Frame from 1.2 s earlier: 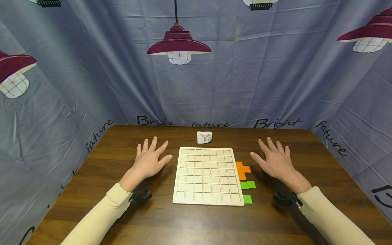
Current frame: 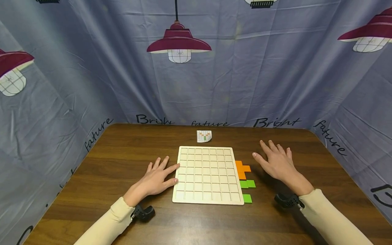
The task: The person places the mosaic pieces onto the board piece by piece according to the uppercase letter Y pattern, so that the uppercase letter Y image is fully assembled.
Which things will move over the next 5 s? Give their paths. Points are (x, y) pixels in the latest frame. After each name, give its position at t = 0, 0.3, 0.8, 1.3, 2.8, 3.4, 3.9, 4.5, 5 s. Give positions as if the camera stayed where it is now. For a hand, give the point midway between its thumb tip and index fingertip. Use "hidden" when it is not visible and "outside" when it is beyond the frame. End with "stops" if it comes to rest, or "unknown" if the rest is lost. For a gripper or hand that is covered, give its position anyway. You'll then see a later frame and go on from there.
right hand: (261, 148) (260, 149) (258, 151) (256, 157) (251, 179) (252, 182) stops

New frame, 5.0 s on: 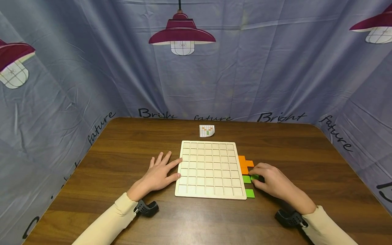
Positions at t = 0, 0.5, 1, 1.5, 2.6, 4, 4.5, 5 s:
green square mosaic tile: (255, 177) (255, 177) (255, 177) (251, 173) (215, 177) (210, 181) stops
right hand: (255, 178) (255, 178) (255, 178) (251, 174) (216, 179) (210, 182) (210, 182) (215, 178)

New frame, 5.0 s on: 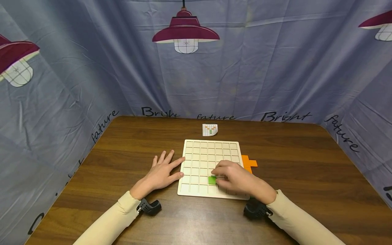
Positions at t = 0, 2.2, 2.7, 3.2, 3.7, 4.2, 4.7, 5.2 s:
right hand: (218, 178) (251, 182) (251, 182) (251, 182) (251, 182) (250, 182) (252, 181) (247, 177)

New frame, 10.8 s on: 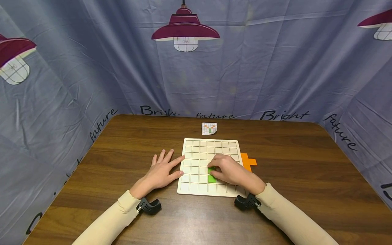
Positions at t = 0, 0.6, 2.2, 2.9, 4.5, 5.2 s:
green square mosaic tile: (252, 191) (252, 191) (252, 191) (253, 189) (255, 183) (255, 184)
right hand: (213, 171) (217, 168) (253, 186) (253, 189) (255, 186) (255, 185)

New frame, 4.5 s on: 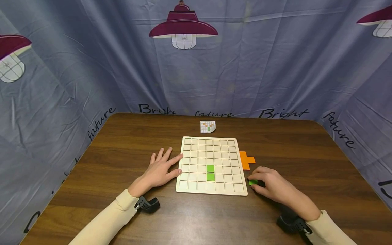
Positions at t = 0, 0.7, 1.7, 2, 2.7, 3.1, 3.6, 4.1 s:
green square mosaic tile: (253, 182) (253, 182) (253, 181) (252, 178) (234, 169) (226, 165) (219, 160) (213, 159)
right hand: (254, 184) (253, 184) (254, 183) (252, 180) (235, 171) (227, 166) (219, 161) (214, 161)

